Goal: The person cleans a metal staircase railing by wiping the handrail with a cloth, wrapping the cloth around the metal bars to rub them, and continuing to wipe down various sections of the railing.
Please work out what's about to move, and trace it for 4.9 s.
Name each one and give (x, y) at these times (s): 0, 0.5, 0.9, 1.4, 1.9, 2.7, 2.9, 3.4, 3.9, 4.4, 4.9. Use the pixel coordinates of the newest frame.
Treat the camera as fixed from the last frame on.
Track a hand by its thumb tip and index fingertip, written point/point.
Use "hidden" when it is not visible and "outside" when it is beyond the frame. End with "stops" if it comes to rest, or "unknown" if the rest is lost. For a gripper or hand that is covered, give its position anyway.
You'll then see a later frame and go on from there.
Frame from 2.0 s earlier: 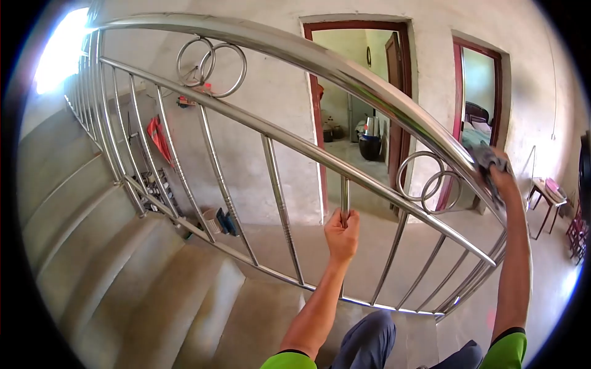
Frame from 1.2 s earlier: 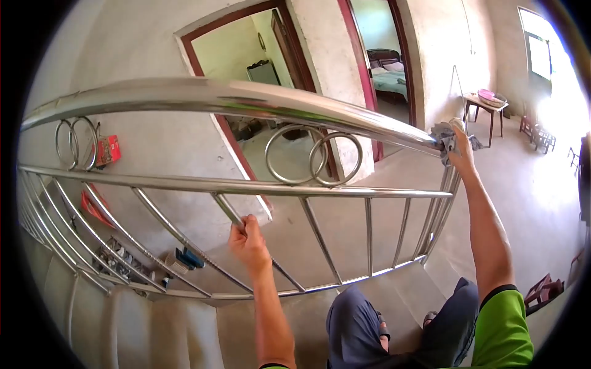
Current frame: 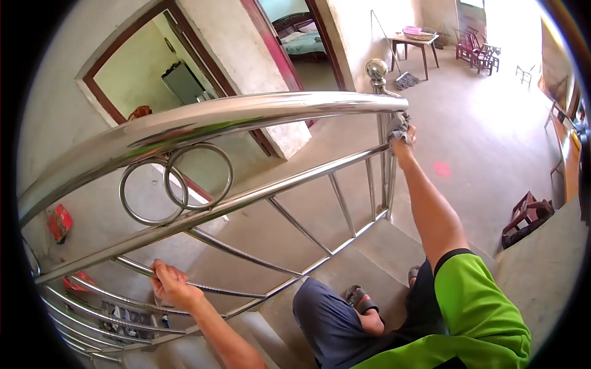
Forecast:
gray cleaning cloth: (399, 128) (375, 124) (385, 141) (335, 76) (111, 196) (159, 96) (98, 158) (340, 94) (254, 107) (342, 95) (341, 95)
right hand: (396, 130)/(407, 125) (382, 111)/(377, 107) (382, 144)/(384, 129) (313, 73)/(323, 59) (99, 182)/(93, 164) (162, 92)/(136, 67) (101, 149)/(71, 118) (332, 85)/(325, 84) (256, 88)/(239, 80) (335, 83)/(340, 70) (337, 89)/(335, 75)

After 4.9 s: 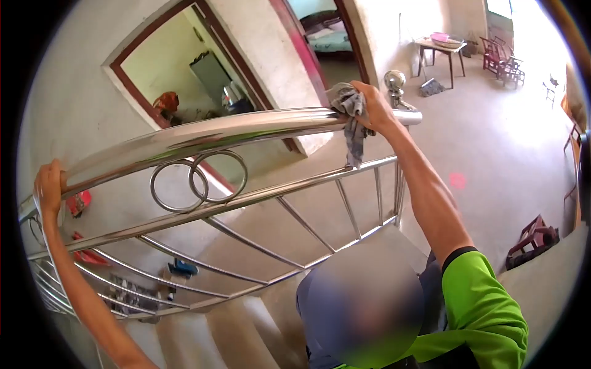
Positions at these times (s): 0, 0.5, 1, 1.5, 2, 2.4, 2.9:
gray cleaning cloth: (350, 111) (349, 116) (189, 126) (215, 132) (126, 152) (126, 149) (117, 156)
left hand: (54, 161)/(55, 174) (62, 176)/(61, 184) (60, 163)/(60, 178) (63, 162)/(63, 174) unknown
right hand: (346, 105)/(346, 91) (348, 113)/(342, 99) (190, 122)/(186, 119) (209, 126)/(207, 122) (127, 149)/(123, 138) (124, 156)/(124, 133) (116, 161)/(117, 142)

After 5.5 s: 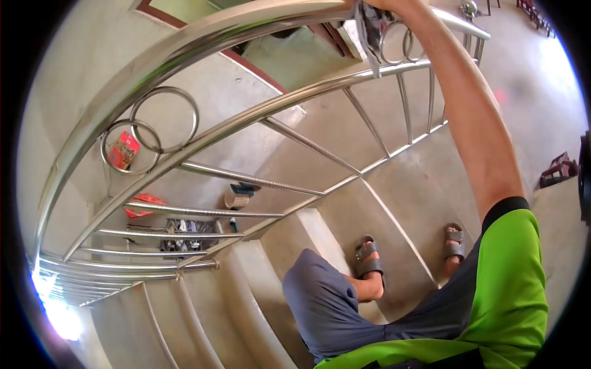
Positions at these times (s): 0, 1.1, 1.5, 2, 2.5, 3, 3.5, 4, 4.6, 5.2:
gray cleaning cloth: (371, 25) outside (263, 89) (288, 117) (228, 153) (241, 150) (246, 149) (275, 154) (283, 152) (281, 137)
left hand: (334, 341)/(336, 340) (312, 331)/(315, 331) (309, 334)/(312, 334) (299, 360)/(303, 361) (291, 354)/(296, 352) (284, 315)/(281, 295) (294, 322)/(257, 294) (287, 305)/(255, 280) (282, 304)/(252, 280) (278, 305)/(249, 282)
right hand: outside outside (269, 86)/(243, 53) (286, 104)/(272, 85) (229, 141)/(207, 122) (245, 138)/(226, 114) (250, 130)/(233, 112) (273, 152)/(283, 136) (281, 151)/(295, 126) (285, 138)/(280, 125)

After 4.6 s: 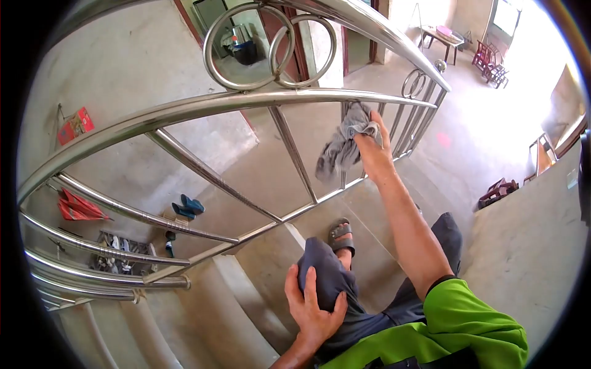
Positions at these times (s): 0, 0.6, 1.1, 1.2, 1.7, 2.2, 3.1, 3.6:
gray cleaning cloth: (349, 137) (348, 124) (346, 170) (345, 174) (347, 161) (366, 101) (384, 93) (311, 133)
left hand: (339, 294)/(312, 269) (338, 295)/(310, 271) (334, 281)/(320, 260) (337, 276)/(322, 254) (339, 282)/(325, 262) (333, 286)/(320, 267) (332, 286)/(320, 268) (332, 288)/(322, 273)
right hand: (354, 133)/(362, 118) (351, 126)/(352, 113) (341, 171)/(342, 163) (339, 173)/(342, 165) (346, 164)/(344, 158) (357, 95)/(360, 82) (376, 98)/(386, 85) (324, 186)/(314, 97)

